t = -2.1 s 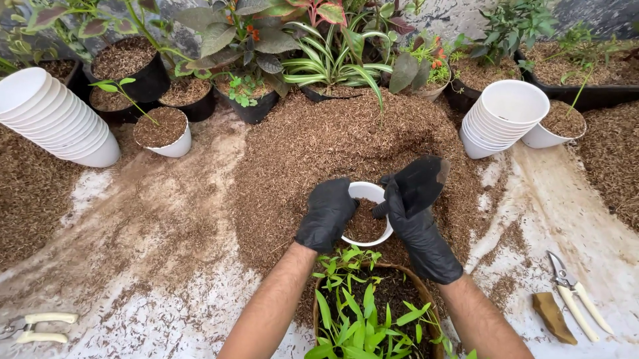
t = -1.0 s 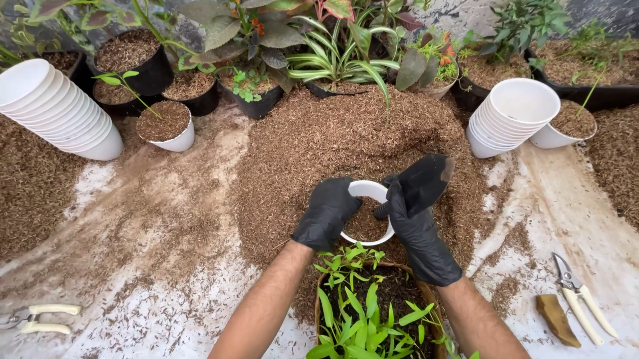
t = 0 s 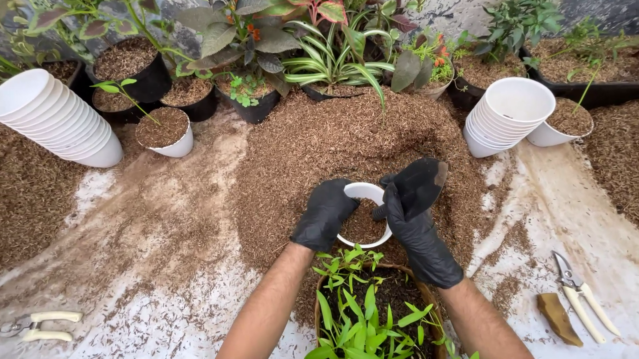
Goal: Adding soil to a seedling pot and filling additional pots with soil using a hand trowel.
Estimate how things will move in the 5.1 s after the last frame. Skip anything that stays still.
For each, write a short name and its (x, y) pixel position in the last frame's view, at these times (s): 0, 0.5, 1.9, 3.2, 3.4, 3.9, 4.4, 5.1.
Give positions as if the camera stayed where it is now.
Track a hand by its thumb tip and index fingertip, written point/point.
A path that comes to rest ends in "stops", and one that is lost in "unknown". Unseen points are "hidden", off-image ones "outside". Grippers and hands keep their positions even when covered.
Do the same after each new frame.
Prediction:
black hand trowel: (412, 188) (406, 195) (428, 184) (412, 205) (410, 205) (424, 198) (404, 214) (399, 214)
left hand: (360, 205)/(355, 192) (369, 208)/(364, 199) (364, 202)/(357, 191) (370, 209)/(358, 194) (375, 210)/(370, 196) (364, 200)/(352, 187) (371, 213)/(366, 194) (357, 196)/(347, 191)
right hand: (387, 192)/(385, 179) (380, 197)/(382, 183) (403, 181)/(391, 180) (387, 198)/(386, 189) (387, 202)/(383, 191) (386, 189)/(379, 188) (382, 203)/(375, 194) (368, 214)/(365, 202)

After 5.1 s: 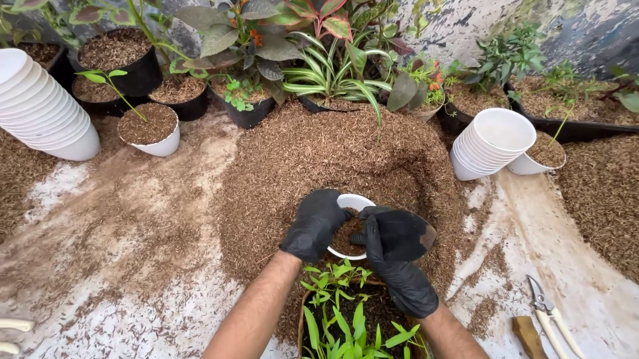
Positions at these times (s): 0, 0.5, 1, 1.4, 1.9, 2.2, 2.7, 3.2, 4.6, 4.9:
black hand trowel: (396, 235) (406, 225) (394, 233) (399, 217) (391, 207) (389, 212) (402, 205) (400, 214) (416, 202) (398, 211)
left hand: (354, 214)/(344, 208) (356, 218)/(349, 204) (355, 217)/(349, 203) (344, 232)/(343, 198) (352, 229)/(344, 196) (345, 221)/(347, 199) (341, 218)/(344, 193) (349, 220)/(348, 198) (356, 216)/(353, 207) (358, 221)/(354, 209)
right hand: (366, 233)/(364, 221) (370, 213)/(366, 218) (368, 225)/(362, 216) (369, 218)/(364, 209) (366, 201)/(365, 190) (364, 205)/(362, 197) (379, 204)/(378, 192) (369, 215)/(370, 202) (383, 198)/(384, 194) (381, 202)/(387, 195)

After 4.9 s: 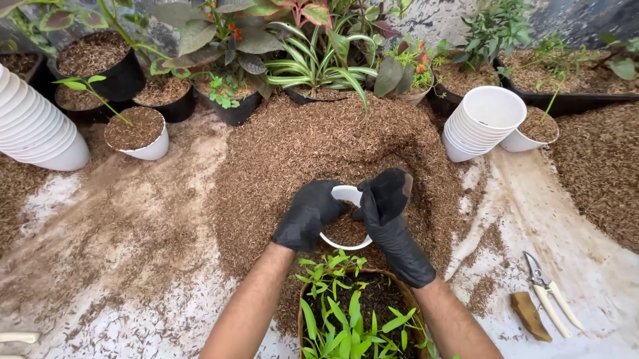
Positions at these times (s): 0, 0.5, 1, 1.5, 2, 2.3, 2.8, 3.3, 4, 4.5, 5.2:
black hand trowel: (385, 196) (411, 192) (388, 205) (412, 191) (392, 200) (398, 193) (393, 198) (408, 193) (399, 200) (394, 200) (405, 199)
left hand: (348, 209)/(343, 197) (351, 210)/(344, 193) (357, 217)/(351, 202) (345, 203)/(340, 195) (358, 211)/(358, 199) (346, 208)/(343, 196) (355, 209)/(347, 198) (349, 204)/(344, 190) (358, 212)/(357, 196) (347, 204)/(340, 189) (343, 210)/(338, 187)
right hand: (368, 189)/(373, 181) (379, 190)/(378, 177) (377, 193)/(380, 185) (383, 186)/(385, 176) (356, 190)/(360, 197) (370, 191)/(371, 182) (368, 200)/(365, 190) (380, 187)/(375, 177) (374, 196)/(372, 187) (365, 201)/(362, 187) (377, 197)/(372, 183)

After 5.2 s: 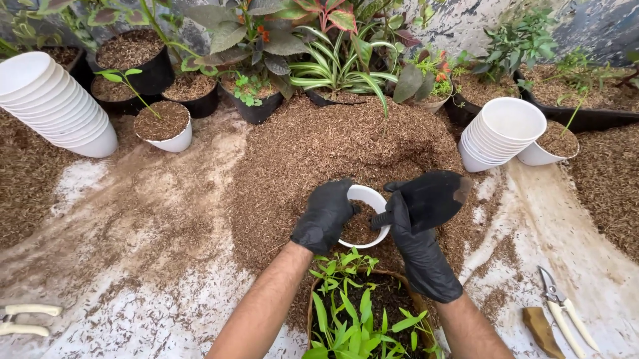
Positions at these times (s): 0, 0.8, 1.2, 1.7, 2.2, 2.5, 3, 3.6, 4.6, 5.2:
black hand trowel: (422, 202) (430, 204) (407, 217) (406, 211) (403, 210) (411, 196) (409, 192) (468, 194) (433, 246) (427, 231)
left hand: (358, 211)/(354, 189) (362, 206)/(357, 193) (363, 209)/(355, 195) (356, 201)/(353, 185) (347, 222)/(350, 190) (347, 220)/(350, 192) (349, 211)/(349, 185) (359, 201)/(357, 182) (346, 210)/(353, 188) (348, 207)/(354, 189)
right hand: (394, 199)/(390, 185) (385, 199)/(384, 191) (377, 216)/(377, 198) (376, 212)/(367, 205) (369, 213)/(365, 204) (382, 196)/(373, 189) (374, 192)/(373, 179) (438, 182)/(422, 197) (438, 241)/(430, 239) (430, 226)/(424, 224)

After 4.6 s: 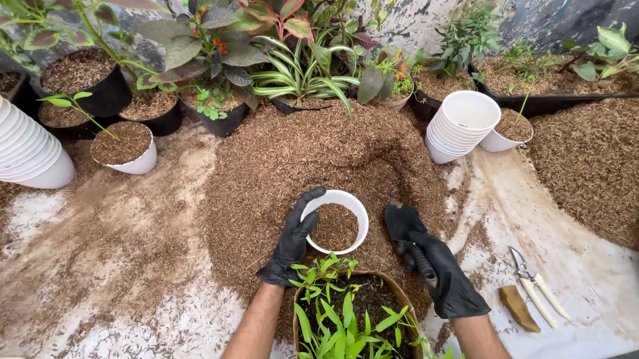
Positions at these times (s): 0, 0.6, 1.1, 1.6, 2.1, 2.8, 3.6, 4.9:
black hand trowel: (409, 239) (403, 226) (397, 212) (408, 213) (387, 236) (402, 230) (396, 208) (422, 268)
right hand: (413, 234)/(406, 234) (405, 220)/(400, 219) (398, 200)/(393, 204) (413, 209)/(412, 210) (389, 238)/(379, 231) (405, 221)/(400, 219) (402, 202)/(397, 202) (427, 253)/(415, 257)

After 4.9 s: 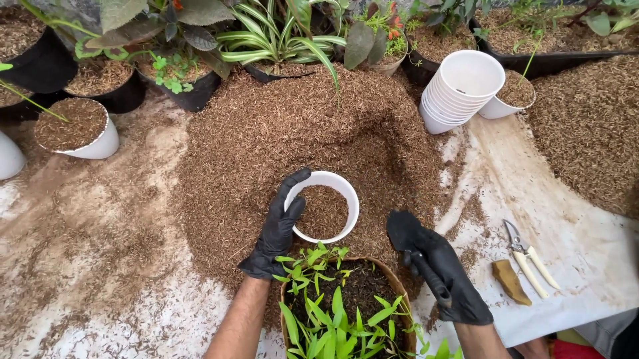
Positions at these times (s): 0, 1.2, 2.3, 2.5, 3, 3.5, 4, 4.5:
black hand trowel: (412, 250) (397, 198) (422, 259) (408, 241) (391, 199) (406, 215) (369, 228) (415, 249)
right hand: (417, 235)/(404, 239) (405, 192)/(403, 177) (427, 245)/(416, 241) (410, 223)/(402, 217) (399, 195)/(388, 195) (410, 207)/(405, 190) (369, 216)/(358, 203) (423, 235)/(414, 224)

